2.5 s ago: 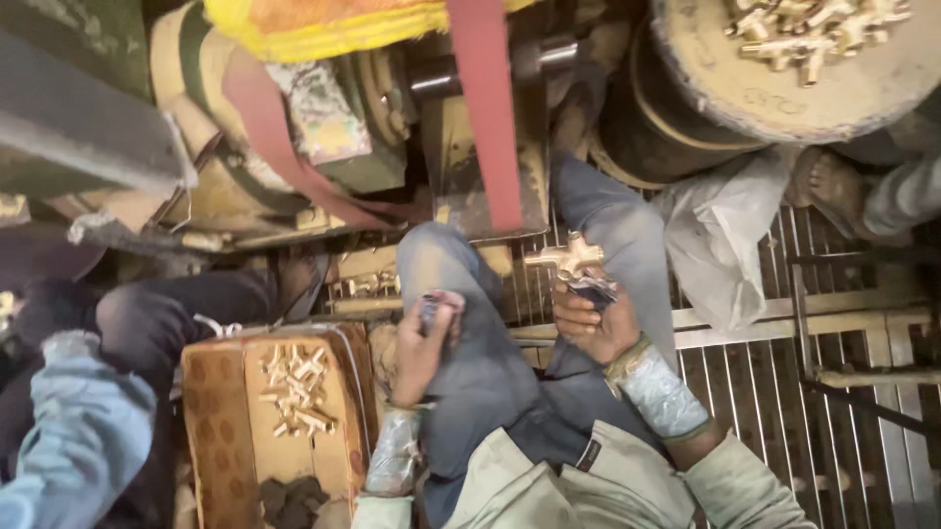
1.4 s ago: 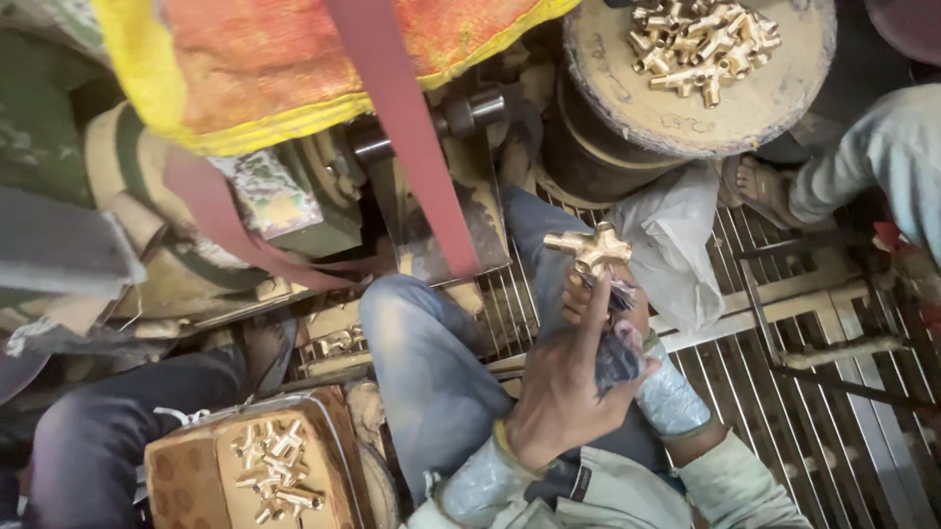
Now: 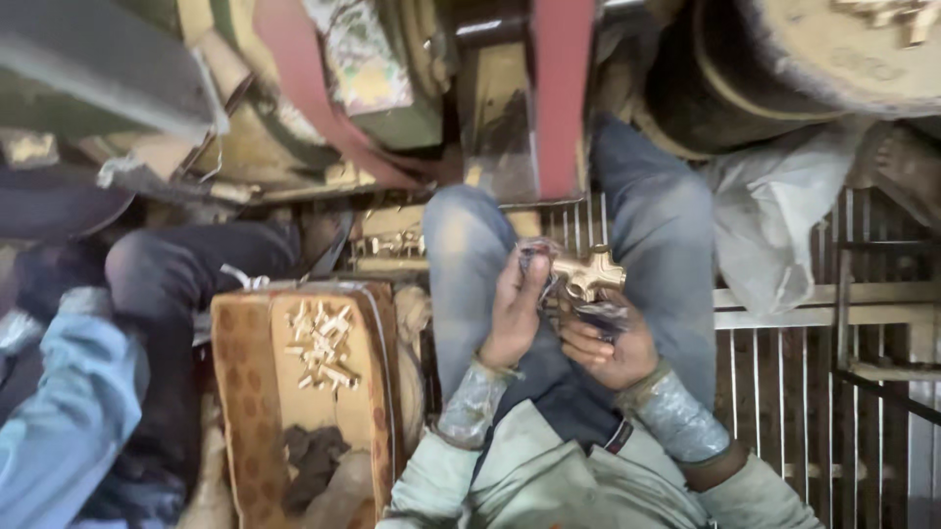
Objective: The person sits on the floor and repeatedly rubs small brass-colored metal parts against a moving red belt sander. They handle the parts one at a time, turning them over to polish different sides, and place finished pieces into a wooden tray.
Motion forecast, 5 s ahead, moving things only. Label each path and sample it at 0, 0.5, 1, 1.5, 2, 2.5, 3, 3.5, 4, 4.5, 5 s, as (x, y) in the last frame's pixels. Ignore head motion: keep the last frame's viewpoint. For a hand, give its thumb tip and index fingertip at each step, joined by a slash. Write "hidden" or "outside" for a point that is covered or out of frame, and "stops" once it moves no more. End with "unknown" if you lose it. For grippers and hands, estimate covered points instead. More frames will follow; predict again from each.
brass cross-shaped fitting: (593, 273) (576, 277) (579, 251) (577, 258) (568, 274) (561, 272) (593, 264) hidden hidden hidden hidden
small dark patterned cloth pad: (535, 260) (537, 281) (564, 266) (580, 279) (527, 293) (535, 312) (517, 325) (460, 293) (466, 270) (280, 414) (289, 309)
small blue-gray cloth pad: (600, 313) (608, 286) (607, 256) (613, 246) (612, 271) (580, 302) (625, 282) (908, 112) (691, 220) (567, 282) (577, 290)
left hand: (539, 260)/(555, 250) (535, 261)/(551, 260) (558, 241)/(577, 239) (562, 253)/(577, 252) (531, 291)/(535, 273) (523, 293)/(535, 284) (524, 327)/(529, 317) (462, 286)/(471, 280) (464, 257)/(466, 243) (289, 399)/(285, 396) (294, 301)/(286, 312)
right hand: (608, 289)/(568, 311) (592, 297)/(611, 268) (591, 266)/(609, 239) (592, 251)/(602, 229) (606, 288)/(609, 255) (561, 311)/(581, 273) (612, 282)/(610, 266) (937, 67)/(922, 82) (572, 304)/(581, 300) (566, 298)/(577, 278) (568, 305)/(583, 277)

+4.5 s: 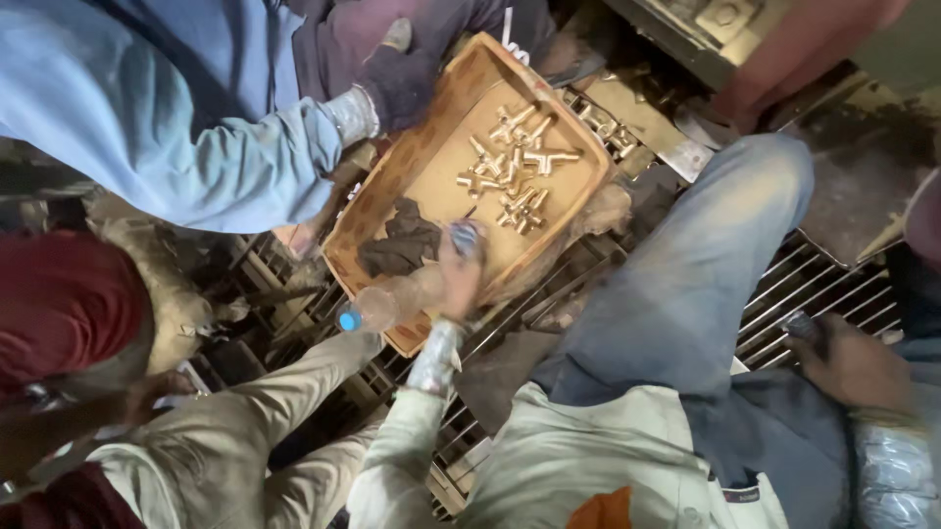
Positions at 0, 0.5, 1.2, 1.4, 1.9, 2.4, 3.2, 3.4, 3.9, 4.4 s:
brass cross-shaped fitting: hidden hidden (611, 226) (705, 306) (799, 397) (832, 427) (878, 382) (901, 377) (919, 351) (889, 347)
small dark patterned cloth pad: (465, 238) (512, 147) (587, 236) (689, 317) (755, 357) (782, 379) (830, 344) (845, 348) (862, 331) (833, 336)
small blue-gray cloth pad: (803, 331) (811, 349) (693, 318) (713, 345) (852, 390) (858, 457) (917, 417) outside outside outside
left hand: (481, 232)/(476, 226) (523, 144)/(505, 147) (589, 231)/(596, 244) (697, 307)/(707, 331) (754, 367)/(759, 358) (800, 380)/(799, 385) (846, 349)/(845, 351) (851, 355)/(862, 343) (869, 328)/(887, 326) (849, 310)/(866, 324)
right hand: (790, 345)/(815, 335) (789, 355)/(826, 340) (659, 330)/(700, 302) (684, 344)/(720, 323) (827, 375)/(811, 368) (823, 455)/(856, 427) (882, 408)/(910, 395) (923, 410)/(934, 386) outside (915, 379)/outside

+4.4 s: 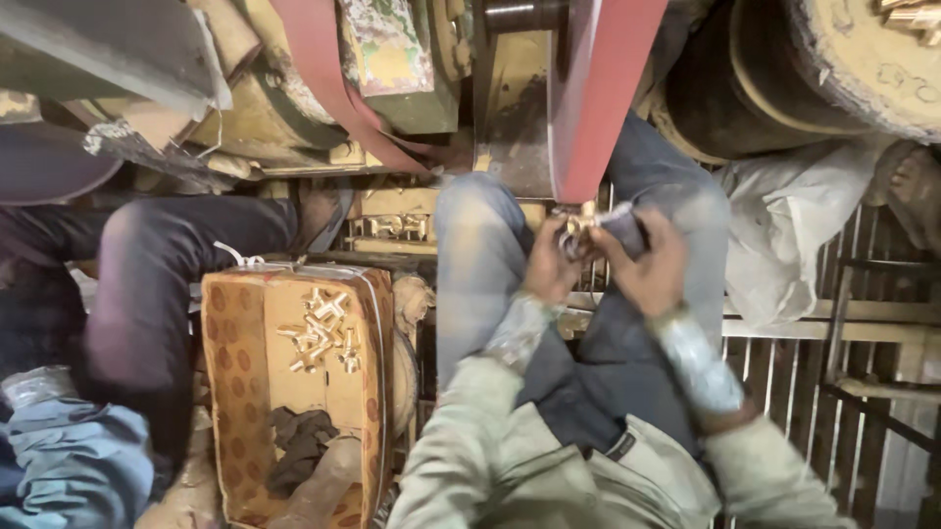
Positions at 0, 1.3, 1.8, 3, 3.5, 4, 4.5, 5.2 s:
brass cross-shaped fitting: (584, 222) (551, 213) (573, 302) (591, 223) (585, 247) (581, 229) (560, 223) (567, 250)
small dark patterned cloth pad: (568, 237) (530, 232) (556, 281) (569, 223) (551, 248) (544, 229) (541, 248) (527, 269)
small blue-gray cloth pad: (619, 231) (567, 234) (598, 296) (626, 212) (620, 244) (619, 244) (577, 247) (602, 239)
left hand: (559, 214)/(576, 215) (542, 228)/(530, 223) (540, 283)/(547, 267) (576, 219)/(582, 204) (562, 265)/(561, 236) (559, 236)/(565, 218) (557, 241)/(542, 219) (548, 277)/(533, 241)
right hand: (593, 233)/(613, 224) (580, 226)/(556, 221) (591, 323)/(586, 282) (608, 218)/(617, 206) (613, 266)/(615, 240) (611, 246)/(606, 233) (590, 230)/(578, 220) (600, 248)/(576, 232)

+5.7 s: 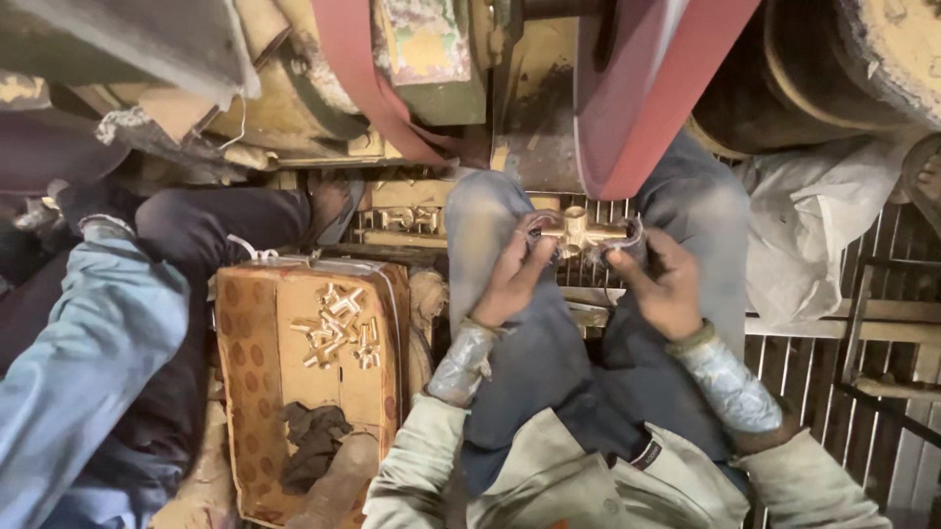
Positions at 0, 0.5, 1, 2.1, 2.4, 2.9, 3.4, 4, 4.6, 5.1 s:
brass cross-shaped fitting: (576, 231) (577, 219) (602, 255) (609, 234) (611, 210) (611, 222) (598, 245) (602, 210) (586, 221) (585, 253)
small dark patterned cloth pad: (540, 232) (547, 214) (568, 256) (570, 232) (573, 222) (594, 230) (558, 236) (566, 209) (573, 219) (541, 262)
small blue-gray cloth pad: (623, 242) (618, 224) (637, 255) (652, 239) (654, 209) (643, 223) (644, 259) (633, 227) (599, 245) (635, 252)
left hand: (550, 238)/(555, 214) (555, 202)/(559, 221) (583, 268)/(589, 244) (579, 234)/(588, 224) (580, 224)/(585, 213) (581, 213)/(592, 203) (563, 239)/(580, 230) (579, 209)/(581, 199) (607, 219)/(585, 211) (557, 269)/(562, 245)
right hand: (613, 253)/(616, 230) (609, 217)/(600, 213) (620, 272)/(623, 241) (646, 253)/(642, 228) (652, 217)/(641, 199) (633, 228)/(647, 206) (632, 275)/(643, 249) (638, 213)/(631, 198) (597, 222)/(582, 213) (638, 256)/(627, 236)

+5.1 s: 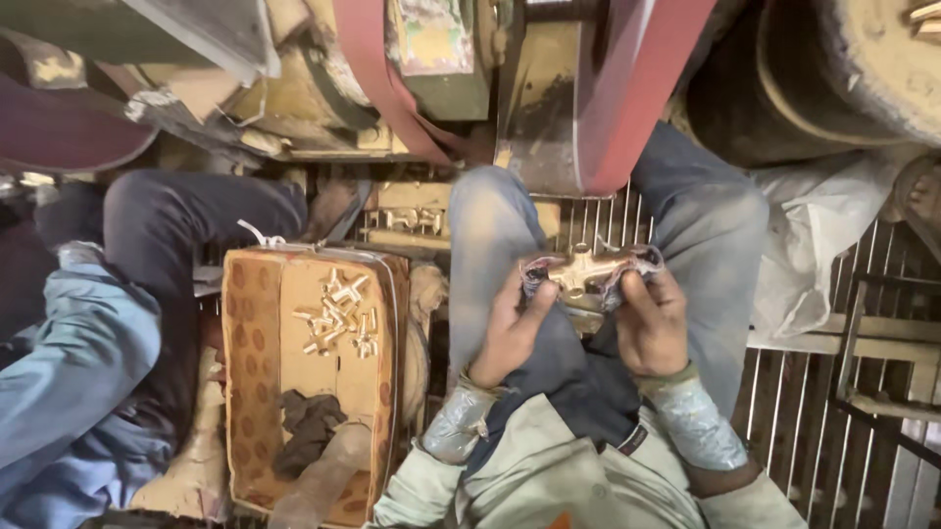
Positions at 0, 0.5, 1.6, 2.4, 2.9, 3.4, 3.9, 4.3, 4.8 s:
brass cross-shaped fitting: (582, 270) (571, 263) (571, 343) (584, 255) (602, 260) (611, 273) (571, 252) (576, 256) (565, 290)
small dark patterned cloth pad: (538, 276) (524, 280) (544, 295) (543, 262) (582, 264) (582, 281) (528, 246) (551, 262) (517, 299)
small blue-gray cloth pad: (631, 273) (593, 300) (620, 342) (616, 256) (627, 267) (640, 285) (596, 269) (580, 272) (594, 299)
left hand: (553, 285)/(560, 260) (540, 283)/(541, 261) (558, 302)/(557, 295) (549, 254)/(556, 253) (568, 239)/(586, 234) (567, 250)/(591, 252) (533, 235)/(547, 235) (567, 262)/(559, 249) (532, 303)/(532, 279)
right hand: (634, 278)/(625, 256) (602, 305)/(583, 286) (606, 362)/(601, 327) (604, 270)/(603, 240) (609, 270)/(625, 247) (618, 291)/(631, 266) (587, 271)/(588, 258) (590, 269)/(578, 254) (582, 302)/(577, 277)

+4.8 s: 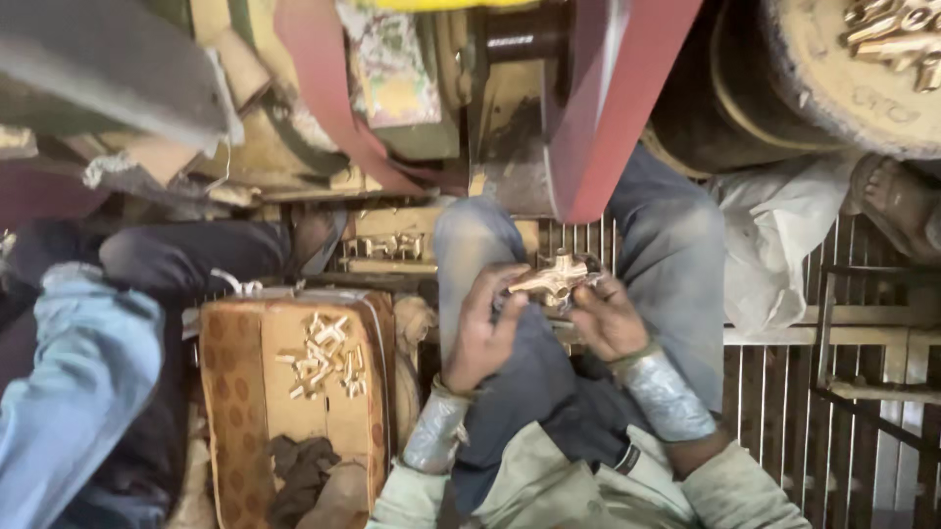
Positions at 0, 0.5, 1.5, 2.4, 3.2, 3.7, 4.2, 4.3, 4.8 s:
brass cross-shaped fitting: (557, 278) (549, 238) (582, 277) (589, 278) (581, 228) (570, 230) (556, 302) (561, 303) (588, 267)
small dark patterned cloth pad: (510, 291) (504, 241) (541, 272) (550, 271) (546, 222) (541, 229) (522, 279) (526, 278) (545, 272)
small blue-gray cloth pad: (587, 285) (579, 244) (627, 276) (637, 298) (609, 243) (599, 239) (579, 311) (585, 318) (614, 281)
left hand: (526, 293)/(523, 269) (515, 242)/(518, 232) (554, 266)/(552, 282) (556, 253)/(571, 256) (559, 213)/(554, 207) (537, 208)/(543, 228) (540, 265)/(564, 268) (546, 265)/(570, 272) (543, 258)/(565, 267)
right hand: (575, 290)/(568, 265) (566, 255)/(564, 238) (606, 288)/(609, 268) (612, 301)/(633, 277) (608, 224)/(598, 210) (593, 230)/(588, 231) (601, 313)/(566, 293) (607, 310)/(564, 306) (609, 280)/(595, 267)

